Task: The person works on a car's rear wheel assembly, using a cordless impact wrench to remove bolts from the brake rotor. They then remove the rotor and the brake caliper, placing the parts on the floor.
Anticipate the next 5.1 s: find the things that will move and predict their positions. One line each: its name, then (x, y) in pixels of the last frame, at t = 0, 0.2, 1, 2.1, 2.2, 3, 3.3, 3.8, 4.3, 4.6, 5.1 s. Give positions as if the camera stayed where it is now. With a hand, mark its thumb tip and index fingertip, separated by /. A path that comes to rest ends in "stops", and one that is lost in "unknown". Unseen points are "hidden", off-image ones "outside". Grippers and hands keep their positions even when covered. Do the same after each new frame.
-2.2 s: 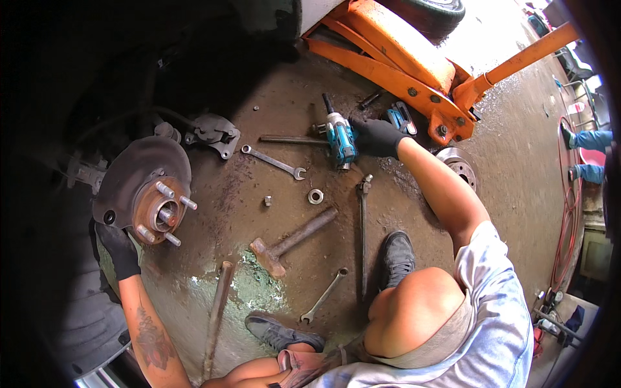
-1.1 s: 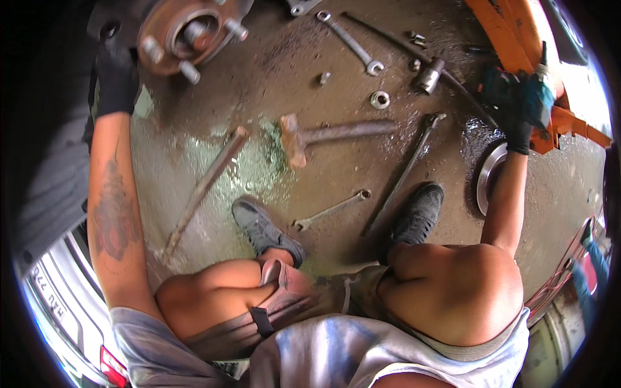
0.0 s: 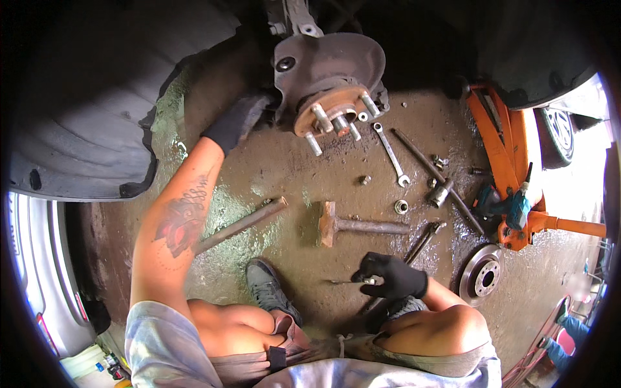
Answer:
slim steel combination wrench: (351, 281) (354, 269) hidden hidden hidden (383, 95) (391, 84) (381, 80) (376, 82) (379, 81) (369, 113)
wheel hub and knuckle with dust shield: (330, 92) (339, 94) (349, 103) (308, 101) (311, 101) (305, 105) (305, 107) (290, 111) (286, 107) (288, 108) (293, 103)
left hand: (270, 103)/(278, 102) (287, 101)/(295, 106) (305, 100)/(312, 105) (275, 90)/(281, 89) (273, 89)/(281, 88) (272, 88)/(279, 94) (275, 91)/(281, 87) (268, 93)/(274, 89) (264, 88)/(273, 90) (260, 91)/(271, 93) (270, 102)/(277, 96)
right hand: (365, 287)/(357, 280) (346, 276)/(341, 272) (398, 98)/(397, 96) (368, 88)/(370, 89) (369, 91)/(371, 90) (399, 87)/(399, 86) (405, 72)/(410, 69) (401, 71)/(402, 71) (394, 73)/(388, 75) (400, 72)/(393, 71) (400, 121)/(393, 115)

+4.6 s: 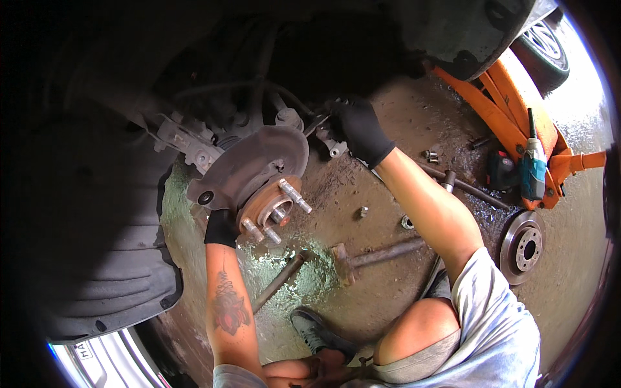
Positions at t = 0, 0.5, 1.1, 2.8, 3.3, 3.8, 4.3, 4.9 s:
slim steel combination wrench: (314, 125) (324, 163) (324, 155) (317, 130) (327, 146) (323, 142) (317, 134) (319, 128)
wheel hub and knuckle with dust shield: (258, 184) (257, 181) (255, 180) hidden (255, 174) (256, 172) (257, 177) (255, 177)
left hand: (225, 185)/(238, 178) (236, 194)/(242, 180) (240, 170)/(236, 154) unknown
right hand: (327, 106)/(322, 107) (355, 153)/(347, 150) (348, 148)/(336, 140) (319, 111)/(321, 115) (340, 118)/(340, 113) (338, 114)/(340, 105) (332, 111)/(331, 105) (325, 108)/(330, 102)

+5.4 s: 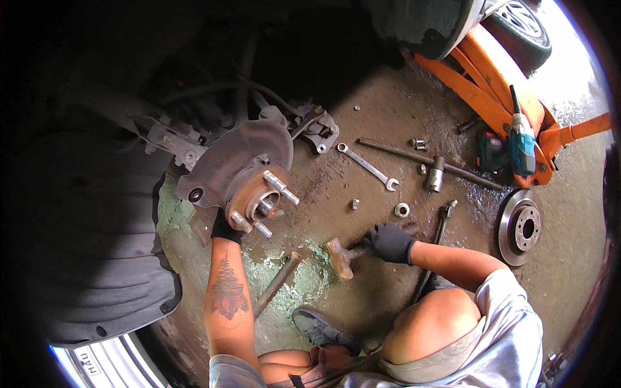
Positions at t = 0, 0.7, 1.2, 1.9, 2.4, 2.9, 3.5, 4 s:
rusty short sledgehammer: (362, 250) (396, 146) (402, 146) (334, 136) (328, 152) (351, 192) (354, 260) (354, 260)
wheel hub and knuckle with dust shield: (245, 178) (244, 198) (239, 201) (239, 193) (237, 196) (237, 198) (270, 178) (303, 168)
left hand: (247, 204)/(240, 188) (250, 207)/(243, 194) (248, 211)/(242, 199) (247, 206)/(242, 197) (244, 207)/(240, 199) (239, 205)/(236, 198) (243, 198)/(241, 191) (257, 188)/(257, 179)
right hand: (372, 248)/(371, 242) (376, 162)/(382, 155) (371, 142)/(374, 139) (330, 146)/(335, 141) (314, 164)/(320, 155) (348, 211)/(351, 196) (367, 226)/(354, 215) (292, 120)/(287, 117)

